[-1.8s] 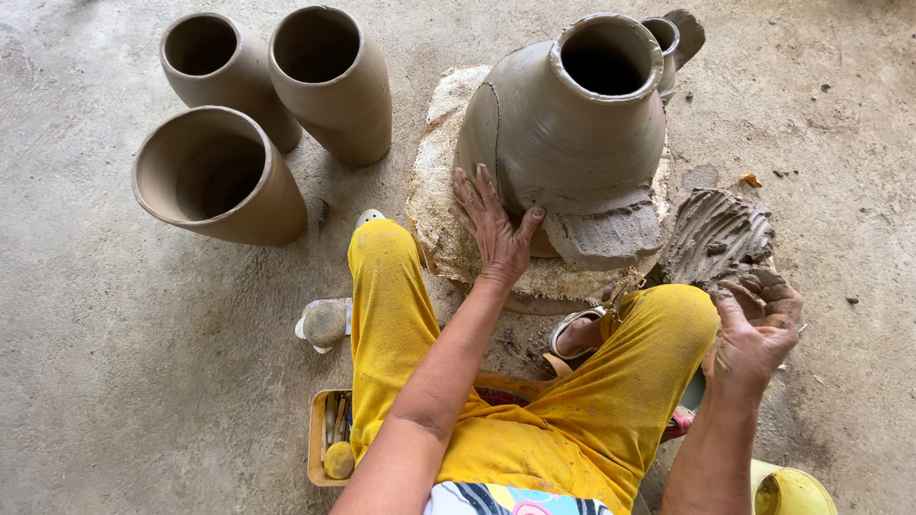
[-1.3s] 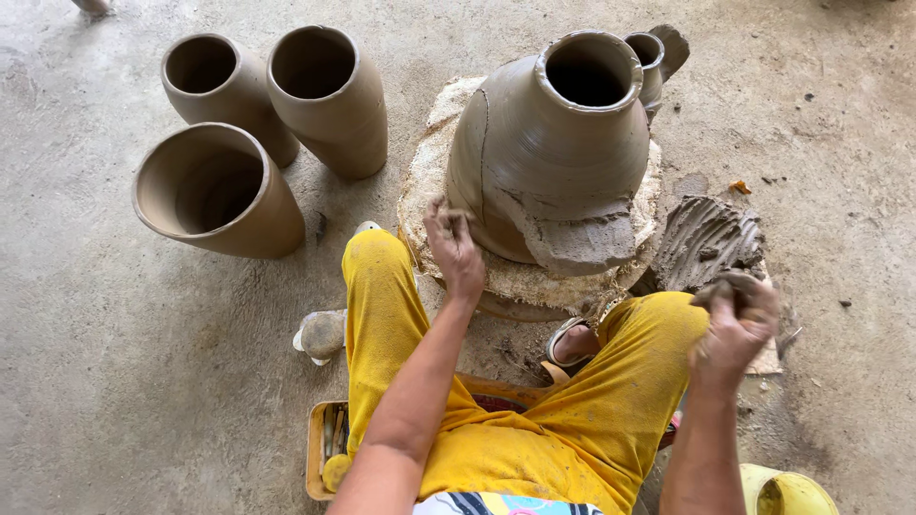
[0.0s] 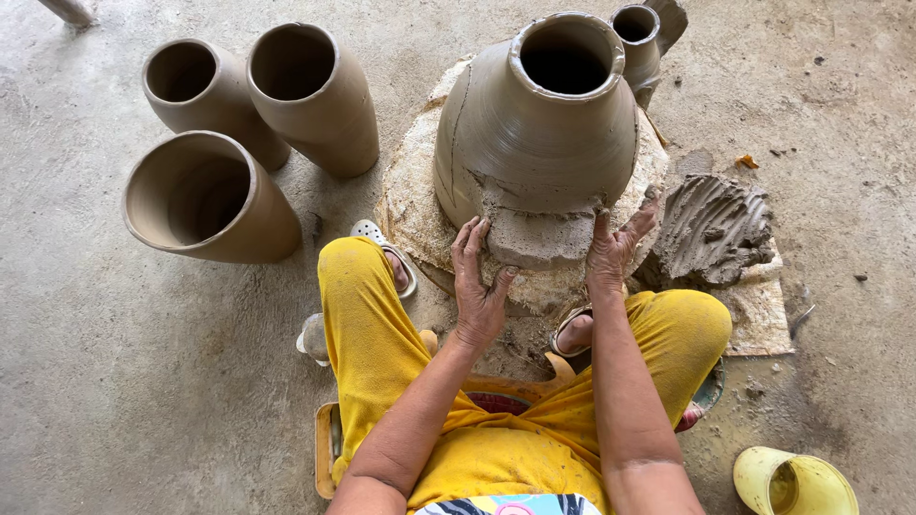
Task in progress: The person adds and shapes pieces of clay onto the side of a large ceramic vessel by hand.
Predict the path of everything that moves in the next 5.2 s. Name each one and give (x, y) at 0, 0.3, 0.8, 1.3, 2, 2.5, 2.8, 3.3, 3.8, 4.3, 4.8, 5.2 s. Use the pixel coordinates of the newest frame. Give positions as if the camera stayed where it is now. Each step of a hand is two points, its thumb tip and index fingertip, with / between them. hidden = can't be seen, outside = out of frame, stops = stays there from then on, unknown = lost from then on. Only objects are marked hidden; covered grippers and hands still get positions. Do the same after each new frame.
large wet clay vessel: (537, 136) (537, 136) (537, 136) (537, 136) (530, 139) (524, 143) (515, 144) (498, 153) (459, 162) (459, 162) (268, 223) (188, 286)
pottery turntable covered with sackcloth: (527, 280) (527, 280) (527, 280) (527, 280) (514, 279) (508, 279) (500, 279) (482, 283) (461, 293) (461, 293) (341, 362) (461, 240)
left hand: (516, 267)/(483, 221) (515, 268)/(473, 220) (469, 254)/(437, 217) (471, 254)/(446, 222) (496, 302)/(475, 252) (513, 309)/(494, 272) (533, 325)/(515, 285) (530, 311)/(521, 294) (489, 284)/(476, 273) (459, 284)/(449, 272) (450, 356)/(440, 340) (418, 396)/(405, 382)
right hand: (602, 211)/(659, 198) (619, 196)/(695, 194) (591, 203)/(659, 167) (605, 202)/(651, 185) (682, 184)/(671, 176) (665, 187)/(674, 156) (641, 179)/(681, 143) (536, 255)/(558, 210) (558, 267)/(582, 215) (699, 262)/(722, 240) (645, 245)/(657, 197) (687, 214)/(727, 131)

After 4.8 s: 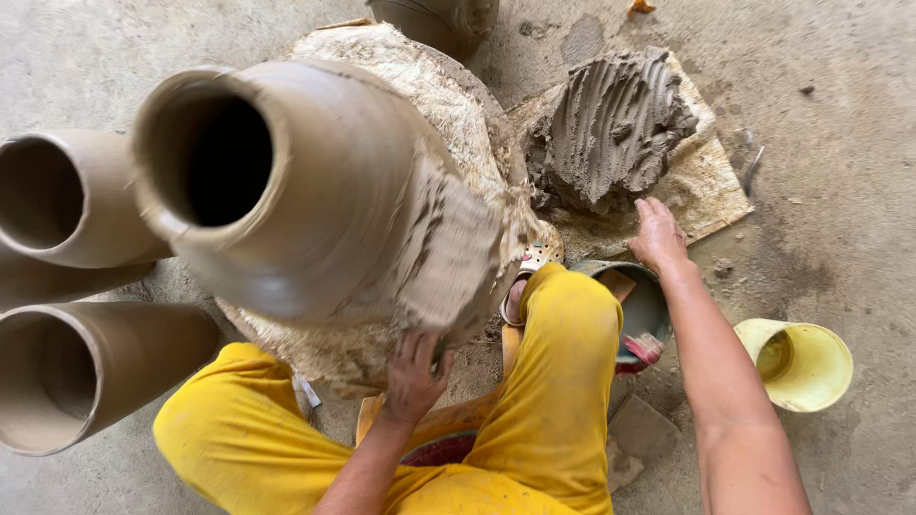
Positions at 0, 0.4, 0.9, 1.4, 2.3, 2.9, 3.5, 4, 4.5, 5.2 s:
large wet clay vessel: (308, 193) (213, 261) (199, 294) (301, 190) (531, 157) stops
pottery turntable covered with sackcloth: (361, 340) (468, 229) (462, 235) (483, 197) (512, 281) stops
hand-sized roll of wet clay: hidden hidden hidden (685, 217) (536, 364) (550, 376) (553, 344) (540, 369) (568, 345) (555, 374)
left hand: (450, 348)/(440, 331) (416, 391)/(404, 376) (410, 394)/(398, 372) (417, 371)/(401, 342) (489, 338)/(537, 306) (549, 378)/(554, 348) (562, 341)/(537, 288) (545, 355)/(558, 336) (562, 370)/(548, 293) (536, 379)/(572, 313)
right hand: (630, 243)/(640, 198) (667, 214)/(701, 137) (677, 214)/(698, 187) (690, 228)/(683, 203) (577, 362)/(595, 295) (580, 330)/(548, 317) (586, 340)/(573, 327) (614, 347)/(620, 285) (615, 316)/(591, 315) (602, 348)/(561, 315)

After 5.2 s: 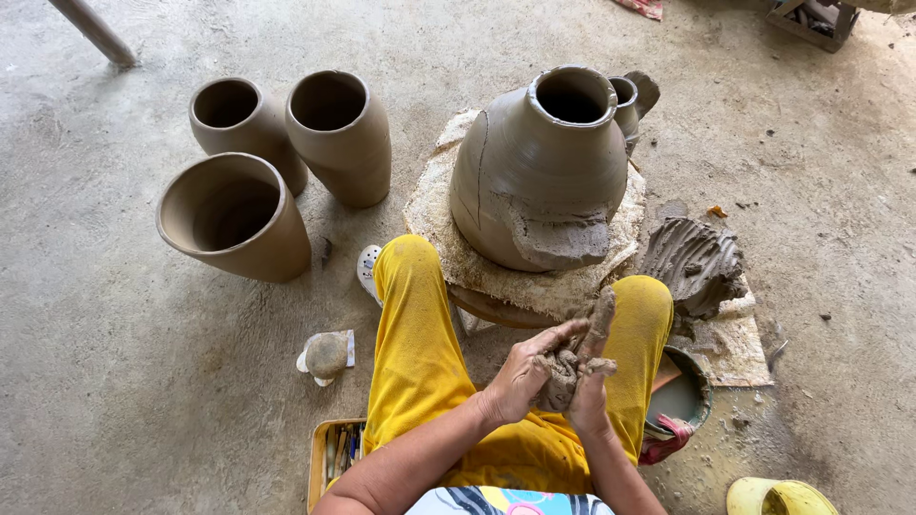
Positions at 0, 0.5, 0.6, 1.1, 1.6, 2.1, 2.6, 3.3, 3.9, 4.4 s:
hand-sized roll of wet clay: (558, 379) (561, 389) (575, 381) (567, 373) (554, 368) (568, 364) (564, 361) (539, 359) (522, 350) (532, 355)
left hand: (540, 364)/(574, 315) (580, 381)/(571, 374) (583, 409)/(591, 351) (589, 371)/(566, 357) (552, 356)/(579, 347) (562, 398)/(580, 336) (557, 339)/(559, 334) (515, 313)/(545, 325) (541, 325)/(527, 293) (555, 396)/(519, 283)
right hand: (604, 361)/(565, 332) (582, 337)/(542, 319) (597, 336)/(553, 319) (608, 357)/(581, 364) (598, 356)/(640, 309) (604, 336)/(567, 330) (605, 362)/(580, 341) (558, 377)/(549, 344) (546, 390)/(548, 349) (556, 392)/(560, 361)

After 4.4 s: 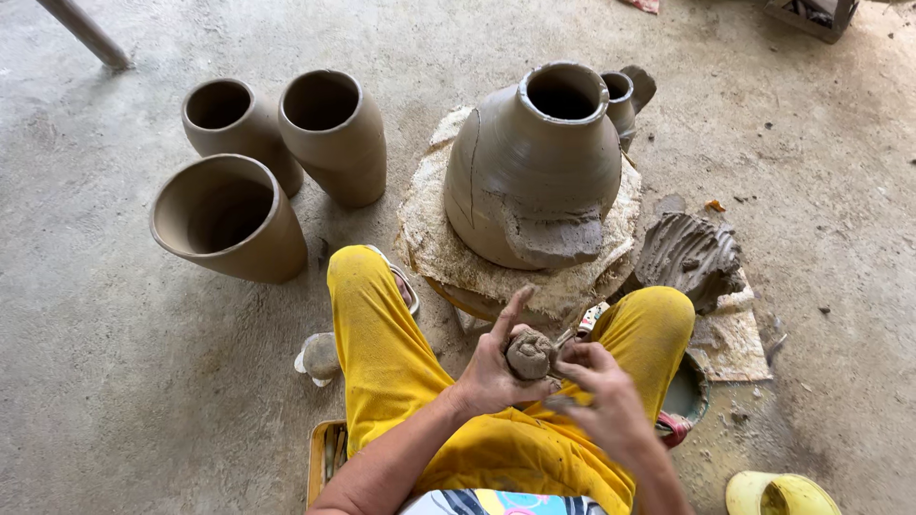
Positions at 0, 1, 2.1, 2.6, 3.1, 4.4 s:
hand-sized roll of wet clay: (530, 355) (573, 349) (589, 352) (599, 354) (603, 353) (594, 361)
left hand: (552, 395)/(515, 283) (580, 378)/(567, 289) (593, 420)/(577, 289) (605, 412)/(587, 311) (601, 397)/(587, 352) (603, 417)/(593, 311)
right hand: (555, 391)/(558, 360) (574, 354)/(585, 323) (597, 364)/(585, 338) (594, 364)/(605, 327) (613, 332)/(627, 315) (608, 326)/(594, 305)

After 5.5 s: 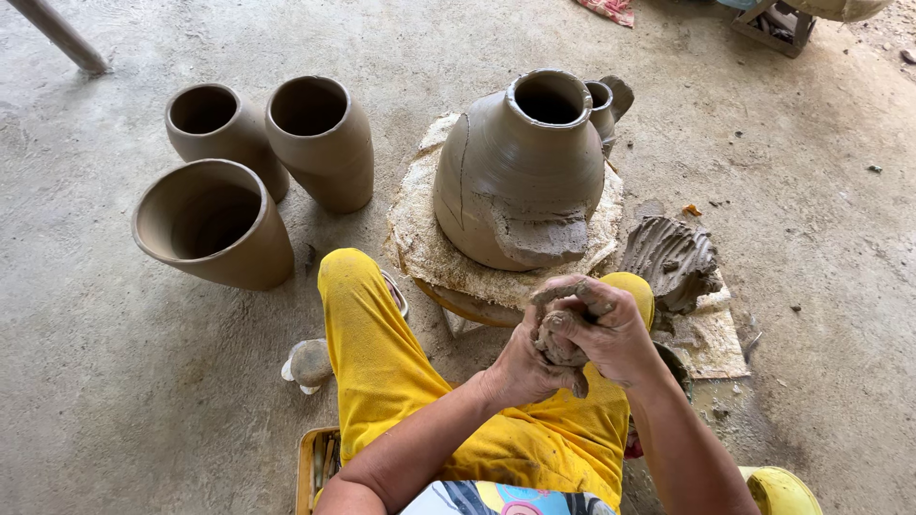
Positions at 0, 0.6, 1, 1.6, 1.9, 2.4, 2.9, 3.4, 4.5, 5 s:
hand-sized roll of wet clay: (561, 339) (576, 343) (583, 346) (571, 350) (560, 350) (563, 360) (602, 389) (621, 368) (432, 271) (469, 265)
small piece of wet clay: hidden hidden hidden hidden hidden hidden hidden hidden (546, 355) (585, 301)
left hand: (591, 394)/(564, 286) (587, 408)/(578, 304) (588, 409)/(586, 322) (597, 393)/(590, 330) (583, 404)/(534, 272) (567, 417)/(555, 256) (605, 449)/(617, 339) (602, 426)/(610, 328) (450, 266)/(458, 243) (493, 277)/(487, 255)
right hand: (549, 323)/(544, 297) (583, 302)/(578, 279) (600, 302)/(593, 278) (559, 305)/(559, 283) (552, 319)/(543, 292) (549, 337)/(529, 332) (630, 361)/(600, 344) (694, 318)/(662, 306) (541, 372)/(536, 367) (595, 290)/(592, 273)

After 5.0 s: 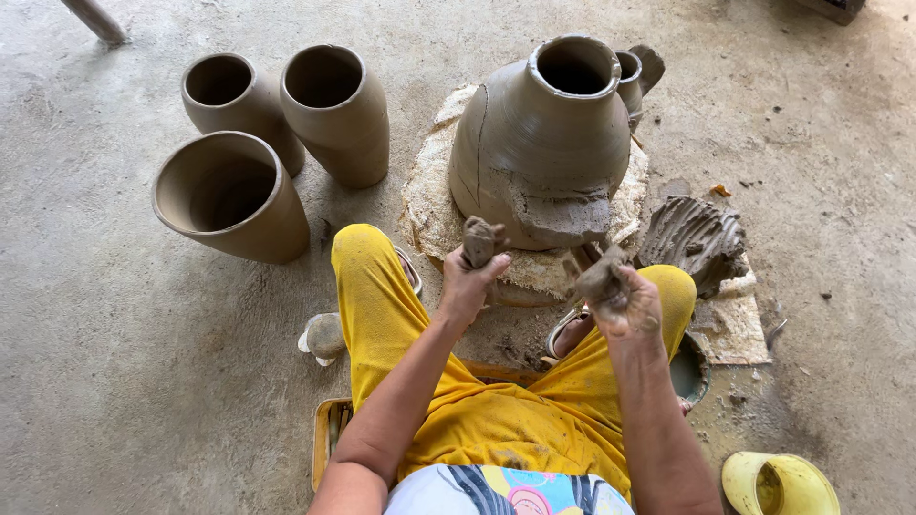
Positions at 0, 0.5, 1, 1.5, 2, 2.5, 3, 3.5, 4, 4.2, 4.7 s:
hand-sized roll of wet clay: (482, 243) (538, 268) (535, 227) (534, 224) (533, 223) (534, 221) (533, 224) (537, 236) (674, 360) (800, 280) hidden
small piece of wet clay: (603, 280) (618, 250) (578, 260) (572, 235) (562, 251) (533, 253) (577, 230) (578, 213) stops
left hand: (507, 256)/(501, 233) (541, 287)/(554, 236) (526, 243)/(560, 217) (536, 247)/(558, 216) (533, 245)/(559, 216) (514, 241)/(553, 214) (526, 244)/(559, 212) (532, 255)/(559, 231) (583, 346)/(560, 252) (530, 255)/(507, 202) (540, 227)/(555, 186)
right hand: (613, 269)/(610, 251) (634, 235)/(621, 223) (583, 244)/(580, 242) (568, 220)/(568, 216) (572, 249)/(571, 240) (531, 225)/(529, 210) (639, 238)/(584, 205) (594, 274)/(600, 255) (608, 338)/(639, 316) (734, 268)/(781, 253) (589, 229)/(593, 195)

